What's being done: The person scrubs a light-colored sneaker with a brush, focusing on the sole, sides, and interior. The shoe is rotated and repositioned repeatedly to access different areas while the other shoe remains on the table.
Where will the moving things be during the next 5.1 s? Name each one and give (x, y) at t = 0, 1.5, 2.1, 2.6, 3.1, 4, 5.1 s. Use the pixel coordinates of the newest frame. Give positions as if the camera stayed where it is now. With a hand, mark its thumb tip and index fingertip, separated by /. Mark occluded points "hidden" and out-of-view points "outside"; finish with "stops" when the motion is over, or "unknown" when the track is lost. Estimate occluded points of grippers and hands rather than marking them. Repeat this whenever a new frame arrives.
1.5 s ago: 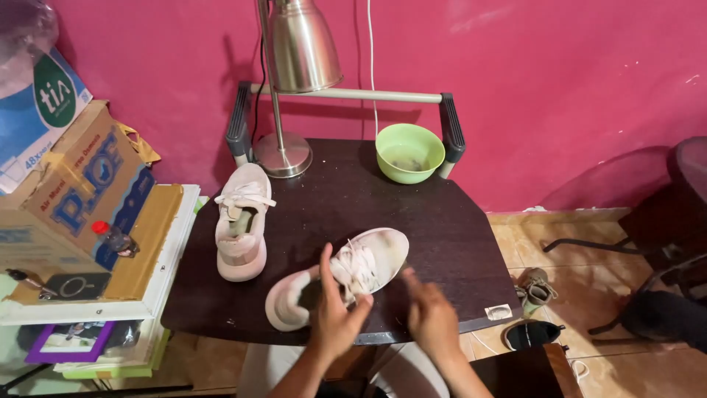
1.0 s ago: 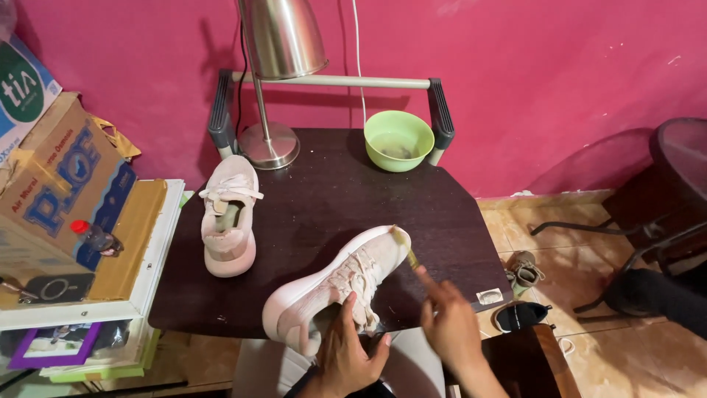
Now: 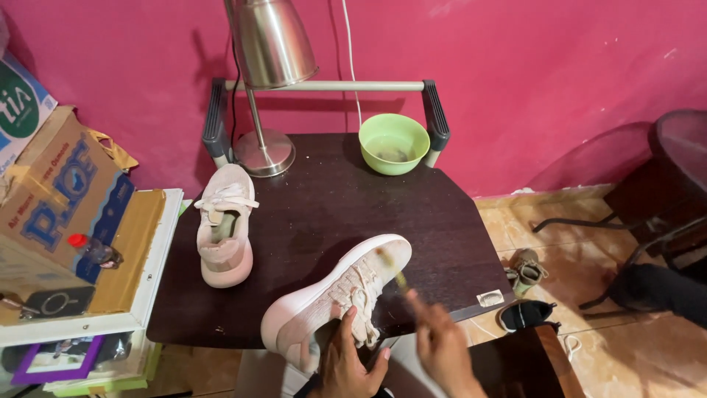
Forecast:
pale pink sneaker: (336, 296) (328, 256) (330, 256) (336, 253) (325, 259) (355, 277) (357, 285)
yellow toothbrush: (400, 279) (401, 267) (412, 262) (416, 255) (431, 239) (382, 293) (388, 331)
left hand: (386, 352)/(349, 310) (330, 225)/(301, 195) (328, 229)/(304, 201) (346, 264)/(329, 222) (282, 292)/(246, 243) (307, 327)/(318, 329) (300, 330)/(321, 326)
right hand: (424, 324)/(412, 292) (431, 295)/(416, 276) (434, 286)/(419, 269) (433, 291)/(428, 261) (443, 279)/(440, 253) (413, 341)/(399, 309) (406, 356)/(407, 362)

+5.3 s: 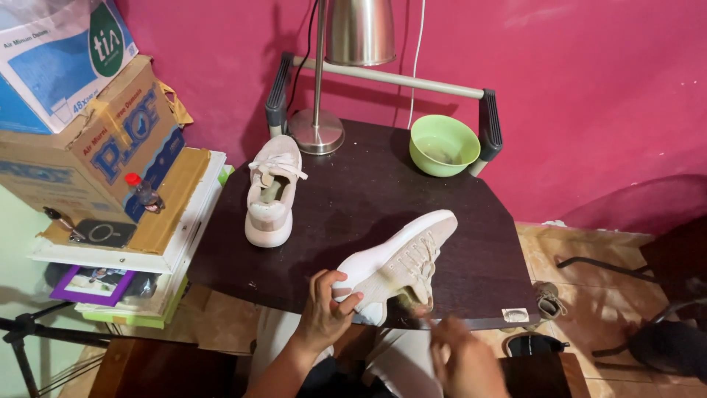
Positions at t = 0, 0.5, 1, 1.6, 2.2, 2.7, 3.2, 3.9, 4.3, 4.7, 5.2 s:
pale pink sneaker: (395, 266) (395, 267) (395, 267) (396, 266) (391, 266) (389, 260) (382, 251) stops
yellow toothbrush: (418, 310) (413, 318) (414, 270) (381, 293) (376, 318) (362, 288) (370, 287) (381, 286) (408, 254) (411, 256) (420, 238)
left hand: (331, 295)/(358, 297) (340, 299)/(356, 292) (346, 295)/(352, 295) (347, 296)/(342, 279) (346, 293)/(331, 273) (349, 293)/(332, 252) (353, 288)/(307, 260) (351, 286)/(310, 262) stops
right hand: (432, 338)/(422, 322) (431, 336)/(434, 355) (436, 312)/(427, 309) (420, 331)/(399, 303) (401, 306)/(409, 326) (387, 279)/(418, 321) unknown

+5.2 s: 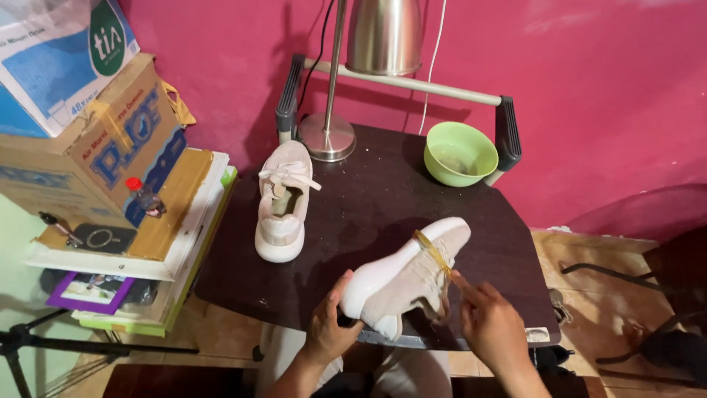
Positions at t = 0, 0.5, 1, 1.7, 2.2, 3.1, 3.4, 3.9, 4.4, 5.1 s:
yellow toothbrush: (439, 258) (442, 256) (455, 248) (459, 238) (460, 236) (447, 241) (416, 263) (460, 233) (478, 225) (482, 225)
left hand: (366, 307)/(332, 292) (352, 310)/(357, 293) (351, 311)/(356, 293) (351, 310)/(356, 293) (348, 309)/(357, 295) (349, 310)/(355, 293) (351, 311)/(356, 291) (350, 310)/(356, 291) (353, 309)/(354, 290) (355, 309)/(350, 286)
right hand: (458, 318)/(467, 318) (469, 301)/(458, 288) (487, 268)/(474, 250) (490, 243)/(475, 233) (487, 236)/(472, 227) (483, 236)/(470, 224) (436, 264)/(430, 253) (480, 230)/(466, 225) (499, 227)/(490, 216) (509, 240)/(490, 225)

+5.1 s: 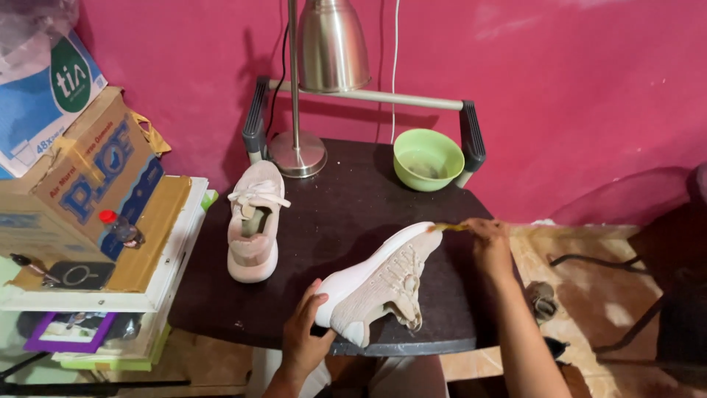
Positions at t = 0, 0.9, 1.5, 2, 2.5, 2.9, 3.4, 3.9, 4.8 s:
pale pink sneaker: (378, 284) (373, 290) (364, 279) (383, 264) (364, 267) (341, 273) (332, 280) (314, 292) (308, 293)
yellow toothbrush: (454, 228) (392, 264) (452, 223) (395, 324) (372, 328) (376, 306) (414, 288) (396, 310) (408, 285)
left hand: (334, 324)/(324, 301) (335, 327)/(328, 302) (364, 333)/(328, 293) (393, 326)/(358, 279) (369, 329)/(324, 276) (324, 329)/(287, 286) (309, 333)/(278, 288) (267, 344)/(248, 290) (253, 343)/(236, 295)
right hand: (481, 240)/(462, 227) (417, 258)/(410, 248) (483, 253)/(465, 239) (429, 356)/(418, 343) (415, 354)/(402, 338) (404, 344)/(391, 320) (429, 329)/(421, 309) (421, 340)/(412, 320) (424, 325)/(417, 303)

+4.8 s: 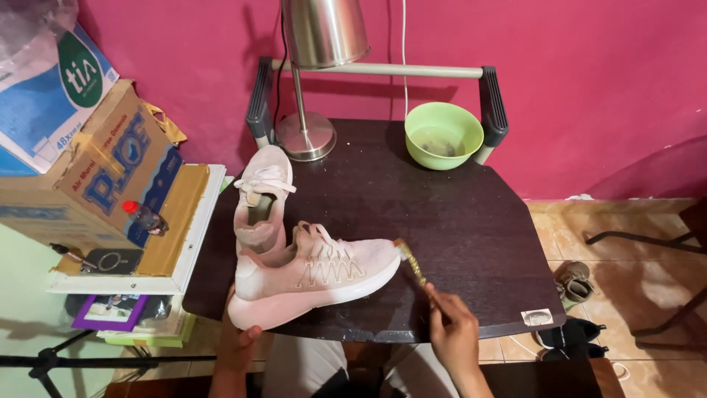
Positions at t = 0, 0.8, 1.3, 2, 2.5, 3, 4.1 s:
pale pink sneaker: (314, 276) (322, 276) (331, 274) (336, 279) stops
yellow toothbrush: (415, 269) (419, 266) (419, 268) (418, 275) (415, 274) (407, 287) (408, 281)
left hand: (259, 327)/(244, 279) (281, 332)/(258, 286) (297, 333)/(269, 284) (304, 337)/(271, 285) (312, 339)/(274, 286) (309, 339)/(273, 284) (304, 340)/(273, 283)
right hand: (432, 309)/(425, 287) (435, 319)/(423, 291) (435, 321)/(421, 296) (437, 325)/(428, 318) (440, 320)/(428, 299) stops

